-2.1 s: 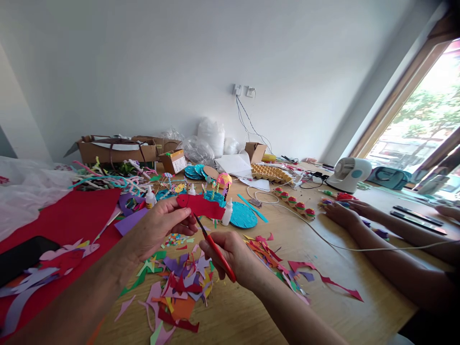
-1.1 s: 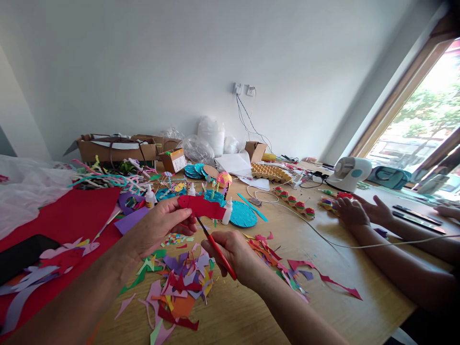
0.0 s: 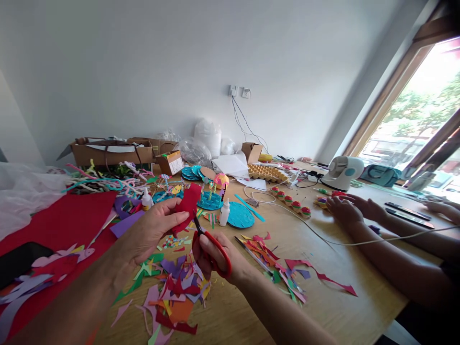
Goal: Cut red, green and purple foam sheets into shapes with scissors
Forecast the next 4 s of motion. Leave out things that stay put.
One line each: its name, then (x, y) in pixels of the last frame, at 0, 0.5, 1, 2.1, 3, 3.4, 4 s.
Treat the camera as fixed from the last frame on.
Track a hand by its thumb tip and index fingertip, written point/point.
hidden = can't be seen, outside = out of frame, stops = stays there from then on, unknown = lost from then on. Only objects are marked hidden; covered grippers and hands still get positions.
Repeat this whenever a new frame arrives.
small red foam piece: (186, 208) (189, 214) (189, 217) (189, 218) (191, 222) stops
left hand: (195, 214)/(195, 210) (201, 220)/(198, 218) (201, 218)/(195, 227) (201, 220)/(194, 227) (200, 219)/(198, 226) stops

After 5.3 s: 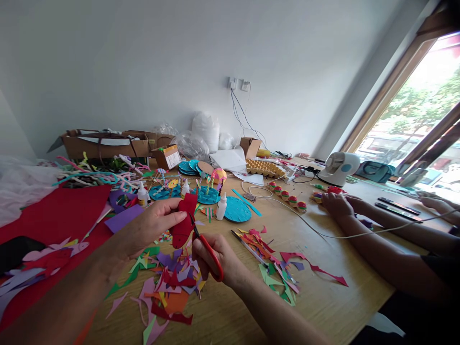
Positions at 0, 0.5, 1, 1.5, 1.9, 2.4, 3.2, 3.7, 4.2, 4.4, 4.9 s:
small red foam piece: (184, 220) (183, 222) (185, 222) (183, 224) (185, 222) (197, 223) (198, 226) (198, 225) (199, 227) (199, 227) (202, 226)
left hand: (191, 213)/(193, 217) (191, 213)/(191, 221) (192, 213)/(193, 219) (191, 210)/(186, 219) (193, 211)/(189, 216) (197, 215)/(196, 221) (197, 215)/(193, 226) (197, 214)/(197, 223) (197, 215)/(198, 224) (197, 216)/(197, 224) (201, 217)/(200, 224)

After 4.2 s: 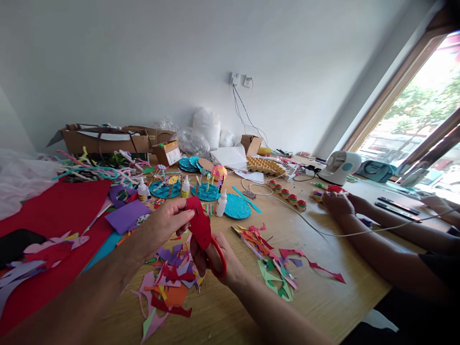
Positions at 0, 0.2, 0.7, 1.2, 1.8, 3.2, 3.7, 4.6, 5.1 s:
small red foam piece: (199, 222) (200, 222) (203, 221) (206, 222) (207, 221) (206, 223) (205, 224) (199, 231) (188, 239)
left hand: (198, 211)/(198, 220) (197, 211)/(198, 220) (202, 213)/(200, 220) (203, 212)/(204, 218) (203, 213)/(203, 220) (202, 213)/(203, 220) (201, 213)/(200, 222) (199, 214)/(197, 227) (194, 218)/(187, 228)
right hand: (201, 234)/(193, 257) (199, 234)/(192, 256) (201, 232)/(192, 255) (205, 231)/(193, 255) (205, 231)/(196, 258) (201, 230)/(194, 253) (199, 233)/(196, 254) (196, 238)/(198, 254) (191, 241)/(195, 260)

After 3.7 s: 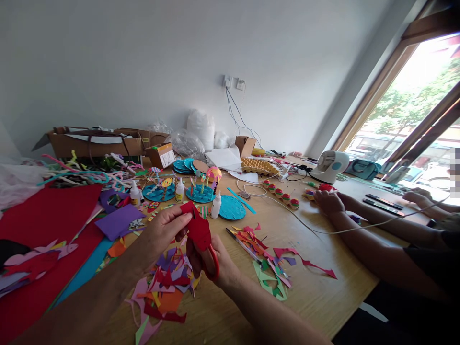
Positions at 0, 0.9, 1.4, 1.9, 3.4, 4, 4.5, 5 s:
red-handled scissors: (208, 247) (206, 247) (200, 246) (197, 251) (196, 252) (199, 244) (208, 237) (202, 243)
small red foam piece: (198, 226) (192, 234) (181, 242) (167, 249) (155, 247) (162, 229) (180, 213) (172, 209)
left hand: (194, 215)/(192, 225) (191, 217)/(190, 230) (187, 221)/(180, 231) (181, 227)/(181, 237) (178, 226)/(177, 234) (174, 205)/(175, 214) (197, 218)/(193, 226) (187, 210)/(182, 228)
right hand: (192, 236)/(190, 258) (189, 242)/(191, 258) (184, 244)/(188, 264) (182, 249)/(193, 267) (178, 253)/(193, 269) (189, 239)/(191, 264) (199, 227)/(191, 251) (191, 233)/(188, 259)

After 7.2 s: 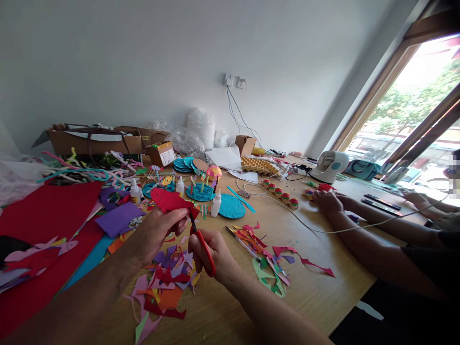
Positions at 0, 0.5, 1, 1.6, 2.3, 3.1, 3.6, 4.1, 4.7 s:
small red foam piece: (172, 202) (173, 203) (169, 212) (167, 230) (179, 234) (177, 234) (177, 234) (176, 237) (181, 237)
left hand: (188, 210)/(179, 227) (190, 211)/(182, 227) (169, 199)/(174, 198) (180, 217)/(177, 221) (190, 214)/(185, 221) (191, 214)/(184, 220) (192, 212)/(185, 221) (195, 213)/(186, 223) (196, 212)/(187, 224)
right hand: (187, 236)/(193, 254) (186, 236)/(193, 253) (183, 239)/(196, 253) (184, 239)/(193, 256) (191, 236)/(190, 261) (188, 240)/(190, 262) (192, 237)/(190, 262) (193, 238)/(190, 264) (196, 238)/(189, 265)

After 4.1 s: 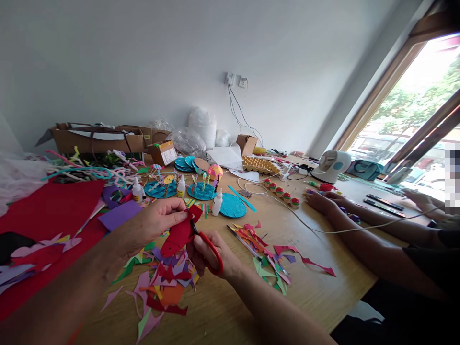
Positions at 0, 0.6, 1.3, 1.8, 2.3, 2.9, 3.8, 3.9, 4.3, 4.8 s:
red-handled scissors: (204, 240) (207, 242) (205, 242) (207, 242) (207, 241) (205, 242) (204, 245) (204, 245) (201, 246) (200, 248)
small red foam piece: (179, 235) (184, 235) (183, 236) (186, 237) (186, 237) (180, 238) (174, 246) (173, 246) (165, 247) (160, 248)
left hand: (197, 211)/(188, 221) (198, 211)/(190, 222) (199, 209)/(190, 222) (197, 211)/(189, 223) (198, 212)/(190, 225) (193, 213)/(189, 224) (192, 217)/(185, 226) (192, 218)/(184, 228) (189, 222)/(179, 232) (185, 224)/(177, 233)
right hand: (195, 236)/(192, 262) (199, 236)/(192, 263) (197, 236)/(196, 263) (199, 236)/(197, 264) (199, 235)/(198, 264) (196, 238)/(198, 264) (195, 241)/(195, 266) (195, 241)/(195, 266) (192, 246)/(196, 268) (190, 249)/(195, 269)

